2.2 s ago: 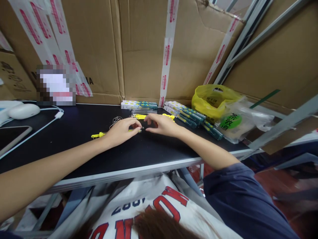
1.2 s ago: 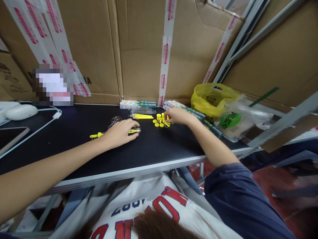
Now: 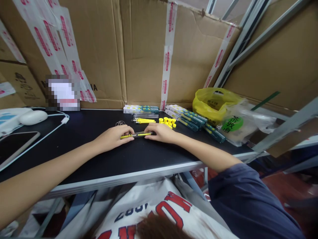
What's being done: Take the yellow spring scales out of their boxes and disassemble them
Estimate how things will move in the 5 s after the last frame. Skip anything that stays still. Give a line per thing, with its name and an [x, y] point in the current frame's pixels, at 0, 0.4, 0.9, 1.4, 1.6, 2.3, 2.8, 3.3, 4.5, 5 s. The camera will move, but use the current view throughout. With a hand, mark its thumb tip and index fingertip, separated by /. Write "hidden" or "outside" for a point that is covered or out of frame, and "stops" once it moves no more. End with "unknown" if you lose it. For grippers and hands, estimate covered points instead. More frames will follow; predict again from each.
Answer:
clear plastic scale tube: [143, 134] [143, 132] [143, 131] [144, 132] [145, 134] [153, 123] [162, 110] [145, 114] stops
small yellow indicator strip: [146, 134] [144, 132] [145, 131] [145, 133] [144, 134] [148, 126] [150, 124] [149, 138] [147, 139] [145, 134]
left hand: [134, 138]/[134, 136] [133, 138]/[130, 137] [134, 137]/[129, 137] [132, 137]/[133, 136] [133, 137]/[134, 137] [130, 134]/[133, 131] [130, 133]/[128, 136] [130, 136]/[128, 138] [140, 135]/[139, 136] [140, 134]/[139, 134]
right hand: [146, 137]/[146, 134] [151, 133]/[150, 131] [151, 134]/[149, 131] [149, 136]/[147, 131] [148, 137]/[147, 136] [155, 126]/[156, 121] [166, 106]/[164, 103] [147, 110]/[143, 107] [145, 132]/[144, 129] [146, 135]/[147, 135]

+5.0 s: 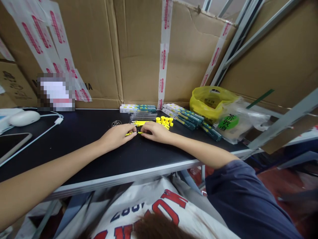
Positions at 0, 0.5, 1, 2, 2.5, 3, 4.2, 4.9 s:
yellow spring scale rod: [128, 134] [129, 133] [129, 131] hidden hidden hidden hidden [120, 136]
small yellow indicator strip: [142, 133] [141, 130] [141, 129] [142, 130] [142, 129] [140, 130] [147, 128] [163, 120]
left hand: [136, 134]/[135, 134] [137, 133]/[137, 132] [138, 130]/[137, 131] [137, 129]/[137, 135] [138, 132]/[139, 136] [136, 133]/[139, 132] [134, 129]/[138, 129] [133, 125]/[134, 123]
right hand: [143, 135]/[144, 135] [142, 131]/[142, 133] [142, 131]/[144, 132] [143, 131]/[144, 131] [143, 130]/[144, 130] [141, 131]/[144, 132] [143, 124]/[149, 129] [162, 120]/[163, 120]

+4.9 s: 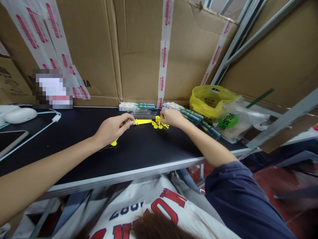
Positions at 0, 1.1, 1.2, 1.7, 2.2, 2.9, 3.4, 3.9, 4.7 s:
yellow spring scale rod: [119, 135] [133, 121] [132, 121] [133, 124] [137, 134] [131, 133] [133, 133] [134, 134] [137, 132]
yellow round scale cap: [114, 143] [143, 128] [142, 127] [142, 131] [143, 132] hidden hidden hidden hidden
metal hanging ring: [107, 148] hidden hidden [148, 131] hidden hidden hidden hidden hidden
left hand: [133, 123]/[133, 121] [128, 113]/[123, 113] [127, 111]/[122, 112] [129, 113]/[124, 115] [136, 130]/[134, 133] [138, 133]/[139, 126] [137, 134]/[144, 125] [137, 135]/[142, 129] [136, 134]/[140, 130]
right hand: [162, 119]/[163, 119] [140, 138]/[137, 135] [140, 133]/[139, 136] [143, 123]/[145, 130] [144, 118]/[147, 125] [139, 127]/[143, 130] [138, 132]/[144, 138] [136, 135]/[143, 140] [136, 137]/[144, 141]

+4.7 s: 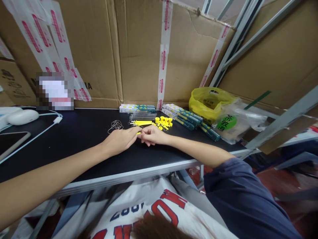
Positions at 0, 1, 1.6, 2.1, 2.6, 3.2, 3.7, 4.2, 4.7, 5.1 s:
yellow spring scale rod: [137, 133] [133, 134] [135, 133] [135, 131] [134, 132] [136, 131] [134, 129] [108, 105] [117, 118] [120, 114]
metal hanging ring: hidden [138, 130] [138, 131] [139, 129] hidden hidden hidden [138, 135] [133, 124] [117, 125]
left hand: [136, 135]/[140, 131] [137, 134]/[140, 126] [136, 135]/[141, 123] [136, 133]/[139, 123] [137, 132]/[138, 125] [136, 132]/[132, 134] [135, 130]/[132, 132] [114, 111]/[109, 112] [123, 118]/[119, 122] [121, 116]/[119, 119]
right hand: [136, 138]/[144, 142] [136, 134]/[142, 142] [137, 135]/[140, 143] [136, 132]/[142, 140] [137, 132]/[143, 139] [138, 133]/[144, 139] [138, 130]/[143, 138] [136, 139]/[144, 145] [131, 131]/[139, 135] [116, 125]/[124, 126]

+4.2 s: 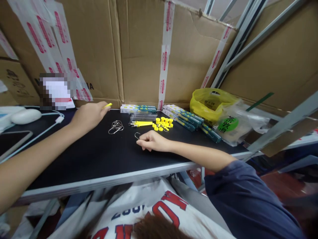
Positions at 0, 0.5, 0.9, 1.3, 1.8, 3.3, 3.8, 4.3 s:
yellow spring scale rod: [108, 106] [117, 118] [120, 113] [123, 117] [130, 132] [129, 121] [132, 121] [135, 124]
yellow round scale cap: hidden hidden hidden hidden hidden [143, 121] [152, 125] [158, 126]
metal hanging ring: [138, 135] [133, 124] [118, 125] hidden hidden hidden hidden hidden
left hand: [114, 111]/[109, 112] [123, 118]/[119, 122] [122, 116]/[119, 119] [125, 120]/[122, 123] [134, 129]/[135, 128] [126, 123]/[124, 123] [128, 124]/[126, 125] [130, 128]/[128, 129]
right hand: [136, 139]/[144, 145] [131, 131]/[139, 135] [117, 126]/[124, 126] [122, 122]/[128, 122] [136, 132]/[138, 131] [142, 125]/[144, 120] [151, 128]/[151, 124] [161, 131]/[157, 129]

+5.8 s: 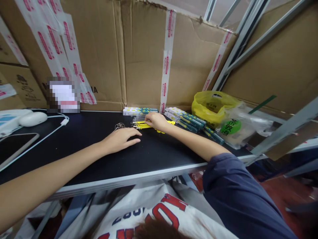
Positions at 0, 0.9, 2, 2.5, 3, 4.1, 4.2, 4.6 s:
white and teal scale box: [141, 110] [141, 110] [137, 107] [142, 110] [151, 117] stops
left hand: [139, 140]/[142, 137] [142, 144]/[144, 136] [146, 143]/[148, 134] [151, 135]/[151, 128] [140, 126]/[140, 127] [133, 122]/[130, 119] [133, 121]/[129, 117] [130, 116]/[127, 121]
right hand: [145, 122]/[147, 122] [148, 114]/[146, 112] [146, 110]/[143, 106] [153, 114]/[149, 108] [164, 122]/[160, 116] stops

